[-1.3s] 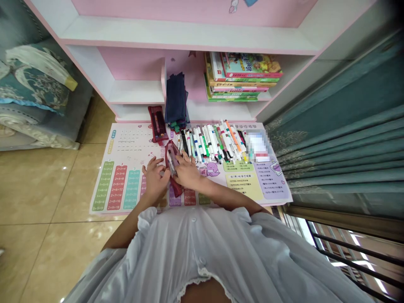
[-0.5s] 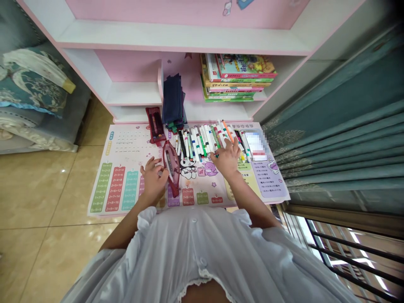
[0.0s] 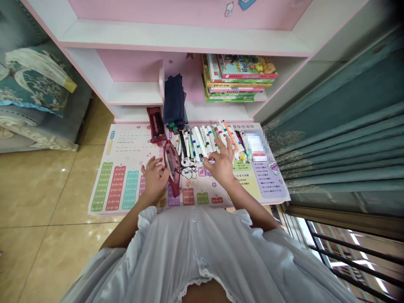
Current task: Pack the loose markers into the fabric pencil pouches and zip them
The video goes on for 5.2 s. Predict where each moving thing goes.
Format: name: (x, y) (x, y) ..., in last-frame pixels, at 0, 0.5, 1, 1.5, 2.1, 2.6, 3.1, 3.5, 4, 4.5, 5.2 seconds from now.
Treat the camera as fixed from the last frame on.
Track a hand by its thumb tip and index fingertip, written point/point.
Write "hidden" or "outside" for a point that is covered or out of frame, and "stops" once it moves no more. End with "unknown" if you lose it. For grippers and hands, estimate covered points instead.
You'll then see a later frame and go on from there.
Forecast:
white marker: (206, 155) (173, 164) (168, 163) (171, 163) (171, 163) (171, 163) hidden hidden hidden hidden hidden
white marker with dark band: hidden hidden hidden hidden (213, 143) (192, 153) (169, 164) stops
right hand: (208, 157)/(209, 163) (180, 175)/(181, 178) (171, 175)/(173, 171) (187, 157)/(189, 158) (210, 150)/(212, 155) (195, 164)/(198, 170) (175, 177)/(177, 178) (171, 177)/(173, 174) (201, 151)/(205, 152) (205, 154)/(208, 153) (202, 156)/(207, 156)

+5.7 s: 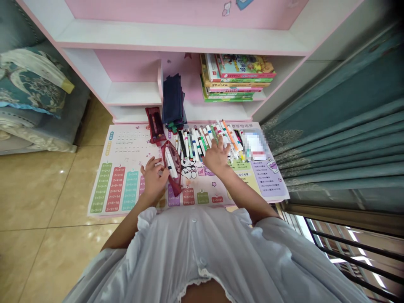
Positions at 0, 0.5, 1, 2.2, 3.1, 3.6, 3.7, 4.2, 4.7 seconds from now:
white marker with dark band: (208, 141) (185, 162) (169, 164) (172, 165) hidden hidden hidden hidden hidden
white marker with teal band: hidden hidden hidden (200, 141) (168, 163) (170, 164) (170, 164) (170, 164) hidden
white marker with blue band: hidden hidden hidden hidden hidden (195, 145) (195, 145) (195, 146) (171, 163)
right hand: (205, 157)/(208, 158) (189, 172)/(193, 176) (171, 175)/(173, 172) (201, 152)/(202, 154) (169, 176)/(172, 174) (190, 157)/(193, 159) (194, 157)/(198, 158) (197, 157)/(200, 161) (175, 175)/(179, 177)

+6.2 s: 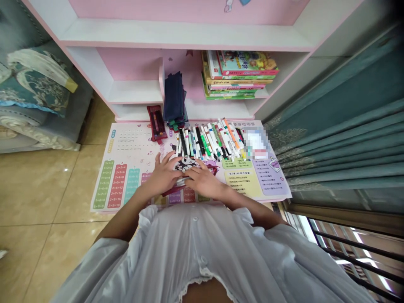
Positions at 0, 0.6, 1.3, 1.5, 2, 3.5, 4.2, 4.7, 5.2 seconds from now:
red mesh pencil pouch: (179, 180) (187, 172) (197, 168) (197, 168) (197, 169) (195, 171) stops
left hand: (176, 175)/(181, 178) (176, 177)/(174, 174) (174, 174)/(175, 174) (175, 174)/(175, 174) (175, 175)/(175, 176) (175, 175)/(174, 176) stops
right hand: (187, 181)/(187, 183) (195, 175)/(197, 174) (175, 175)/(178, 174) (178, 173)/(179, 175) (181, 171)/(180, 172) (188, 169)/(188, 173) (191, 168)/(191, 172) (193, 167)/(193, 172) (196, 167)/(196, 171)

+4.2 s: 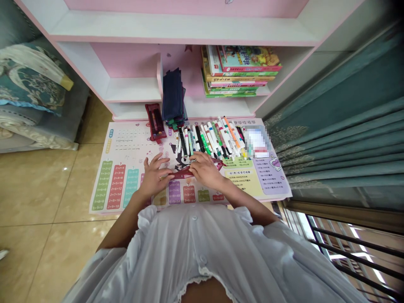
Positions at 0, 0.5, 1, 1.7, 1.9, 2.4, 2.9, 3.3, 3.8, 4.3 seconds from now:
right hand: (191, 168)/(191, 172) (193, 167)/(193, 172) (196, 167)/(195, 171) (197, 166)/(196, 170) (198, 166)/(197, 170) (199, 166)/(199, 170) (202, 165)/(201, 168) (205, 164)/(205, 168) (209, 163)/(209, 167) (213, 162)/(212, 166)

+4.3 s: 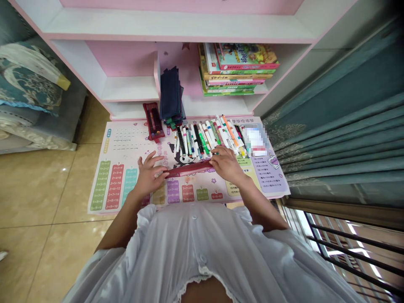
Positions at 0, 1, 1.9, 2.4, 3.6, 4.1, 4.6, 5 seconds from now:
red mesh pencil pouch: (191, 168) (192, 169) (192, 168) (197, 170) (137, 125) stops
left hand: (168, 172)/(166, 174) (167, 172)/(165, 173) (168, 173)/(165, 173) (179, 170)/(180, 173) (130, 132)/(133, 133) (134, 127)/(130, 127) (169, 109)/(159, 116) (162, 112)/(160, 120)
right hand: (211, 160)/(210, 165) (215, 159)/(215, 163) (221, 159)/(220, 163) (219, 160)/(218, 163) (182, 180)/(181, 180) stops

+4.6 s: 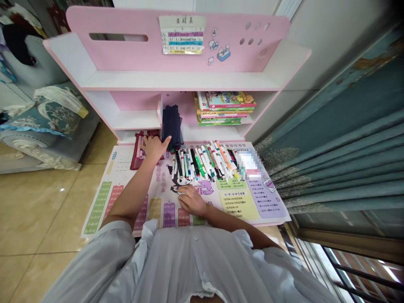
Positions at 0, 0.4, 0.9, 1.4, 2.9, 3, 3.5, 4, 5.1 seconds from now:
navy mesh pencil pouch: (170, 126) (170, 128) (181, 152) (181, 187) (174, 193) (174, 193) (174, 194) (175, 195) (178, 194)
left hand: (170, 137)/(161, 142) (164, 138)/(161, 145) (155, 164)/(153, 166) (156, 189)/(154, 191) (197, 189)/(195, 191) (196, 188)/(194, 192) (191, 189)/(191, 194) (190, 190)/(189, 195) (184, 190)/(183, 195)
right hand: (180, 200)/(178, 200) (180, 200)/(178, 201) (187, 196)/(184, 193) (207, 186)/(204, 180) (203, 192)/(201, 191) (204, 192)/(201, 191) (203, 192)/(201, 191) stops

